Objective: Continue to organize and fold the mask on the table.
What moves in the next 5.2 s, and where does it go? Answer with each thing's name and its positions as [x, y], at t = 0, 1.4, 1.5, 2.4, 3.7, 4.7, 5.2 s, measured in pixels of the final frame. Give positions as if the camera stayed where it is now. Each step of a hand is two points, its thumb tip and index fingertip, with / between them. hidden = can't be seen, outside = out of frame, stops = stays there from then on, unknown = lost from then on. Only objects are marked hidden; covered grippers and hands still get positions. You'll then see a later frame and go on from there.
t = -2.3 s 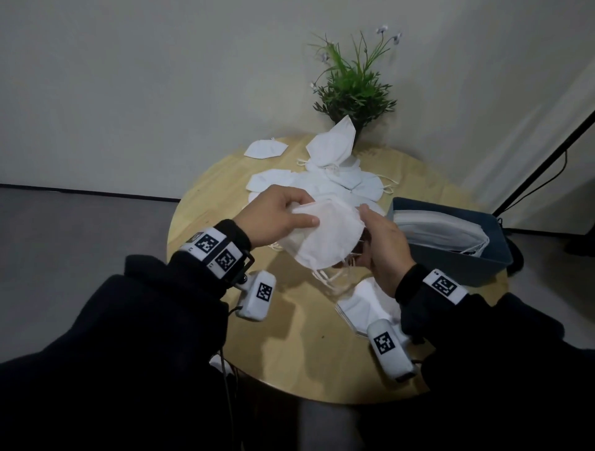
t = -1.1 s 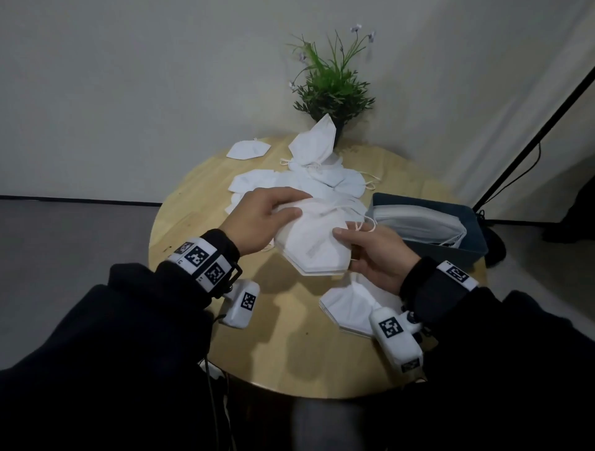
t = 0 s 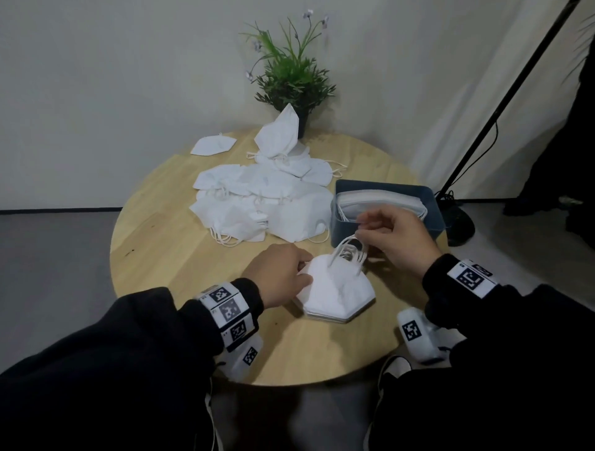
stack of white masks: [335, 312] [331, 306] [330, 306] [336, 298] stops
white folded mask: [217, 178] [217, 178] [217, 178] [217, 178] [217, 178] [217, 178] [206, 186]
white folded mask: hidden hidden hidden hidden hidden [287, 149] [237, 195]
white folded mask: [228, 219] [228, 219] [228, 219] [228, 219] [229, 224] [241, 269] [241, 269]
left hand: [304, 280]/[298, 280] [287, 300]/[293, 287] [287, 302]/[294, 281] [281, 220]/[281, 216] [209, 209]/[193, 203] [206, 211]/[209, 207] [171, 171]/[169, 158]
right hand: [358, 235]/[359, 223] [366, 315]/[355, 287] [375, 315]/[360, 286] [313, 246]/[314, 245] [268, 194]/[271, 176] [279, 141]/[284, 138] [233, 167]/[237, 172]

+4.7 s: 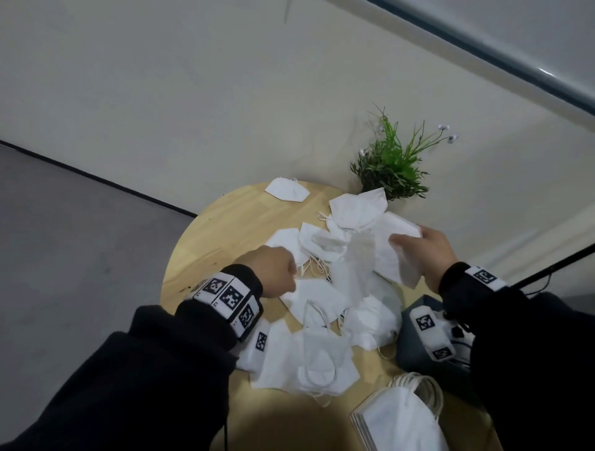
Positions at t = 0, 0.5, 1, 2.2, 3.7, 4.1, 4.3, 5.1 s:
white folded mask: [321, 242] [290, 246] [283, 241] [412, 377] [385, 404] [402, 406] [396, 408] [431, 432]
white folded mask: [395, 249] [323, 272] [329, 267] [443, 406] hidden hidden hidden hidden
left hand: [295, 284]/[293, 275] [277, 228]/[278, 213] [281, 222]/[267, 197] [418, 407]/[424, 341] [383, 367]/[412, 357] [393, 364]/[426, 355] [386, 368]/[420, 360] [409, 409]/[414, 381]
right hand: [391, 238]/[393, 235] [333, 243]/[330, 247] [339, 263]/[345, 242] [434, 394]/[436, 351] [435, 405]/[440, 428] [414, 426]/[433, 438] [420, 422]/[433, 436] [468, 383]/[466, 367]

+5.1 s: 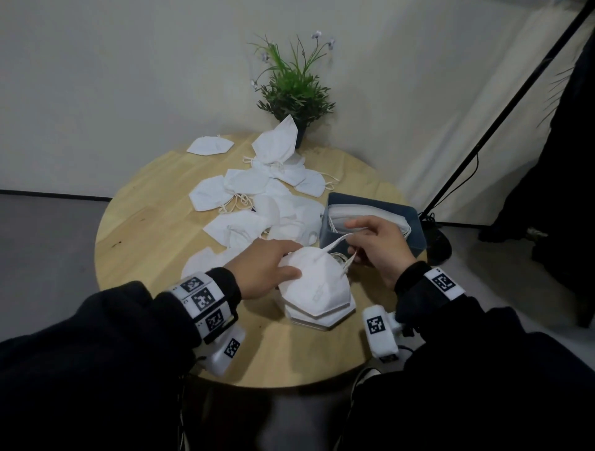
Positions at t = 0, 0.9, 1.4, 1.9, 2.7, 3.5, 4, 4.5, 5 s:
stack of white masks: [320, 314] [320, 303] [315, 302] [313, 303] [301, 295] stops
white folded mask: [314, 280] [319, 290] [315, 291] [314, 292] [303, 290] stops
white folded mask: hidden hidden hidden hidden [250, 264] [300, 189] [314, 205] [323, 217] [323, 219]
white folded mask: [234, 228] [234, 228] [234, 228] [234, 228] [234, 228] [234, 228] [240, 224] [310, 201] [258, 194]
left hand: [300, 271]/[308, 252] [276, 301]/[270, 287] [265, 298]/[265, 290] [272, 302]/[269, 290] [236, 274]/[224, 260] [216, 243]/[235, 236] [223, 232]/[213, 221] [277, 218]/[296, 217] [216, 184]/[241, 187]
right hand: [350, 240]/[347, 229] [347, 308]/[348, 305] [341, 318]/[345, 306] [334, 323]/[339, 304] [263, 242]/[262, 238] [309, 209]/[314, 200] [324, 212]/[327, 210] [322, 223]/[315, 206] [333, 208]/[337, 203]

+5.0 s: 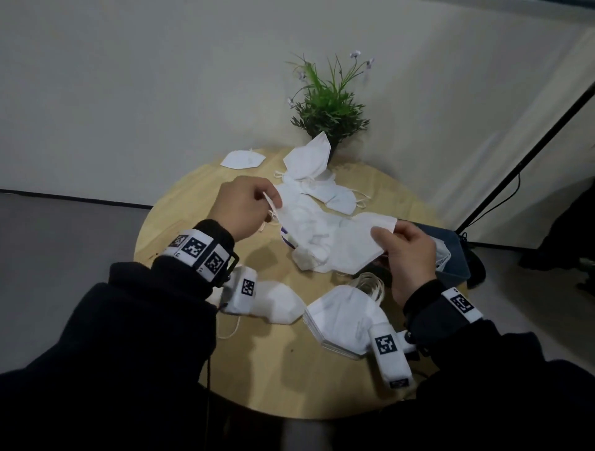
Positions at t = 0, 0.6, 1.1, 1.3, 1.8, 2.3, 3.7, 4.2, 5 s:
stack of white masks: [342, 321] [342, 321] [342, 321] [342, 321] [342, 321] [355, 327] [346, 323] [339, 314] [339, 314]
white folded mask: [361, 242] [319, 242] hidden hidden hidden hidden hidden hidden hidden
white folded mask: [299, 216] [312, 233] [305, 271] [307, 269] [352, 305] [352, 311] [346, 312] [340, 311] [340, 311]
white folded mask: [243, 207] [243, 207] [243, 207] [243, 207] [243, 207] [243, 207] [243, 207] [246, 202] [246, 241]
left hand: [256, 204]/[281, 208] [315, 220]/[322, 202] [286, 239]/[314, 230] [279, 245]/[305, 234] [315, 293]/[326, 298] [322, 345]/[325, 283] [295, 327]/[304, 305] [243, 219]/[246, 203] [225, 250]/[219, 215]
right hand: [373, 231]/[378, 227] [332, 245]/[325, 223] [330, 273]/[335, 280] [362, 241]/[370, 252] [386, 269]/[385, 262] [393, 356]/[394, 331] [383, 356]/[371, 322] [333, 232]/[330, 230] [308, 157]/[320, 161]

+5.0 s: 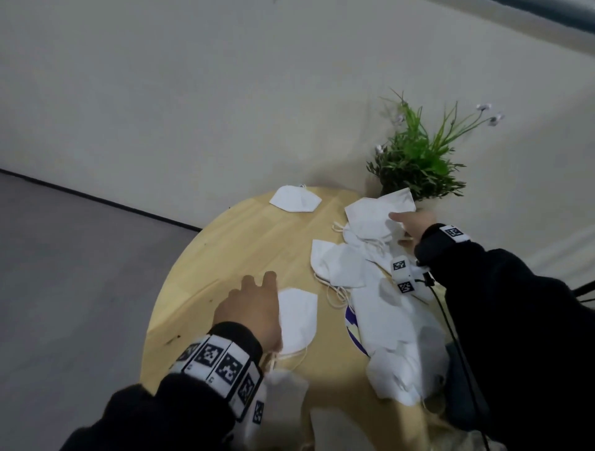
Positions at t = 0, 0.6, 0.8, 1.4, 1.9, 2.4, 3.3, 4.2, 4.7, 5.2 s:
white folded mask: [294, 319] [275, 239] [285, 229] [439, 339] [432, 325] [416, 354] [453, 403] outside outside outside
white folded mask: [378, 215] [359, 255] [390, 246] [490, 370] [531, 374] hidden hidden hidden hidden hidden
white folded mask: hidden [327, 320] [314, 343] stops
left hand: [272, 342]/[268, 283] [264, 240]/[261, 222] [269, 237]/[265, 209] [491, 393]/[455, 350] [457, 339]/[452, 319] [426, 380]/[430, 340] [490, 410]/[548, 379] outside outside outside
right hand: [386, 217]/[396, 223] [354, 243]/[363, 248] [402, 236]/[397, 241] [472, 337]/[454, 351] [488, 392]/[461, 364] [546, 406]/[576, 448] outside outside/[549, 450] outside outside

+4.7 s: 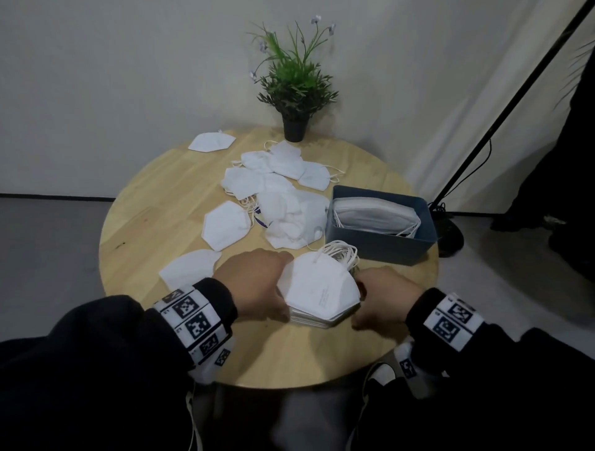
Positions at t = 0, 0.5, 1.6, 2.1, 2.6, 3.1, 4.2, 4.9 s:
white folded mask: [226, 225] [226, 225] [228, 225] [224, 225] [200, 149] [221, 151] [226, 159] [288, 230]
white folded mask: [314, 176] [314, 176] [310, 176] [299, 179] [302, 154] [285, 157] [249, 163] [305, 228]
left hand: [291, 318]/[289, 274] [267, 280]/[263, 279] [212, 237]/[205, 217] [206, 231]/[203, 208] [187, 142]/[194, 141] [201, 143]/[208, 140] [212, 151]/[198, 118] [268, 223]/[275, 204]
right hand: [358, 324]/[358, 306] [349, 318]/[350, 298] [293, 160]/[302, 159] [283, 177]/[293, 171] [299, 140]/[298, 138] [259, 128]/[264, 138] [253, 189]/[254, 190] [301, 264]/[324, 266]

